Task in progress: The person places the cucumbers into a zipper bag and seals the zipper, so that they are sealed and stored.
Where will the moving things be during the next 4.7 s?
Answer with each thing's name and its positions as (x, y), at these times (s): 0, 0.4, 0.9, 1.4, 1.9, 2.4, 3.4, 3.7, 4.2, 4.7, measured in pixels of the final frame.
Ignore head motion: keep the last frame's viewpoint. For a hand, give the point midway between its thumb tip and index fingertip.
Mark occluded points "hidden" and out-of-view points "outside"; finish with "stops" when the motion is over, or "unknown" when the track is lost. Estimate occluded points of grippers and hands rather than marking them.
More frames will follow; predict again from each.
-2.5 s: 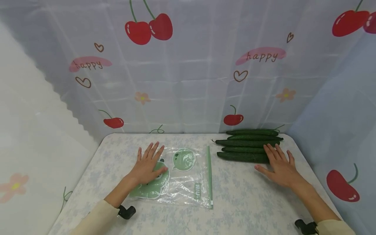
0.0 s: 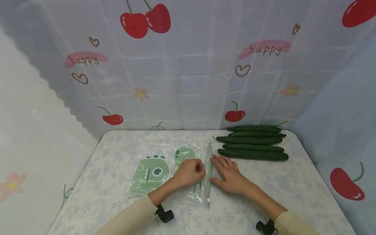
left hand: (206, 172) (203, 172) (201, 164) stops
right hand: (212, 169) (211, 172) (212, 172) (212, 172) (212, 172) (233, 161) (285, 154) stops

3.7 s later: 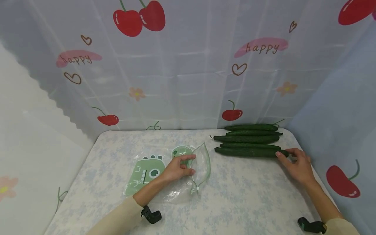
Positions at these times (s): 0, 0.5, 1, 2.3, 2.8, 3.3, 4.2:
thick dark green cucumber: (251, 152) (253, 153) (254, 153) (236, 156) (221, 155) (206, 153) (199, 156)
left hand: (197, 164) (197, 165) (197, 165) (201, 165) (206, 164) (207, 164) (208, 167)
right hand: (283, 153) (281, 153) (284, 152) (261, 152) (245, 151) (231, 151) (224, 155)

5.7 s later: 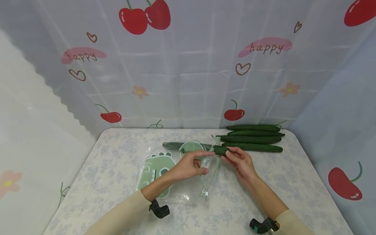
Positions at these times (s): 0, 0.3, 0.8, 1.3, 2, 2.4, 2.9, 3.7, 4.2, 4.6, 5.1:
thick dark green cucumber: (197, 148) (199, 150) (196, 155) (196, 153) (190, 152) (189, 152) (187, 150) stops
slender dark green cucumber: (252, 148) (252, 148) (252, 148) (252, 148) (252, 148) (252, 148) (252, 148) (253, 146) (254, 146) (258, 147) (260, 154)
left hand: (213, 163) (215, 163) (216, 170) (216, 168) (216, 168) (215, 168) (213, 168) (209, 165) (207, 160) (206, 160) (204, 158)
right hand: (228, 151) (227, 151) (223, 160) (224, 158) (223, 155) (222, 154) (239, 153) (282, 147) (285, 145) (290, 148) (296, 157)

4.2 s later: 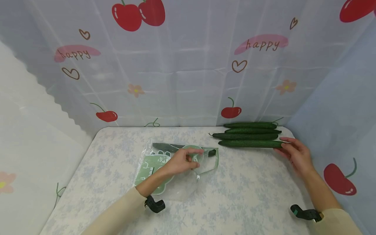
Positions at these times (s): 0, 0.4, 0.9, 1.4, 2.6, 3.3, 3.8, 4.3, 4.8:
slender dark green cucumber: (251, 144) (255, 145) (257, 152) (245, 156) (218, 158) (199, 156) (189, 158) (188, 158) (183, 157)
left hand: (204, 159) (203, 158) (201, 156) (200, 153) (206, 151) (206, 151) (204, 151) stops
right hand: (282, 143) (287, 145) (292, 155) (280, 157) (249, 157) (228, 156) (217, 160) (218, 160) (214, 159)

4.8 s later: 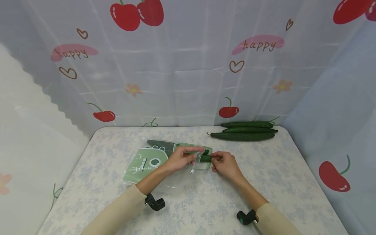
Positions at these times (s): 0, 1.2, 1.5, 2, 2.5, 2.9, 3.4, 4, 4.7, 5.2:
long green cucumber with curly stem: (243, 136) (243, 136) (243, 136) (243, 137) (244, 139) (248, 144) (253, 152) (262, 158) (241, 165) (223, 163)
left hand: (202, 152) (195, 152) (193, 153) (194, 154) (194, 155) (195, 155) (198, 155) stops
right hand: (212, 158) (245, 141) (266, 130) (273, 133) (274, 136) (281, 146) (290, 157) (304, 163) (281, 166) (259, 165)

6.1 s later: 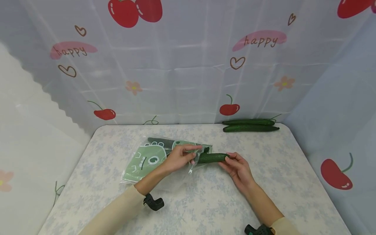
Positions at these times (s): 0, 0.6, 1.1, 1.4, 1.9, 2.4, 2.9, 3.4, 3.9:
long green cucumber with curly stem: (195, 159) (183, 160) (183, 160) (182, 159) (182, 162) (179, 160) (176, 160) stops
right hand: (229, 158) (214, 160) (214, 159) (212, 159) (209, 162) (206, 164) (208, 162) (211, 162) (247, 139)

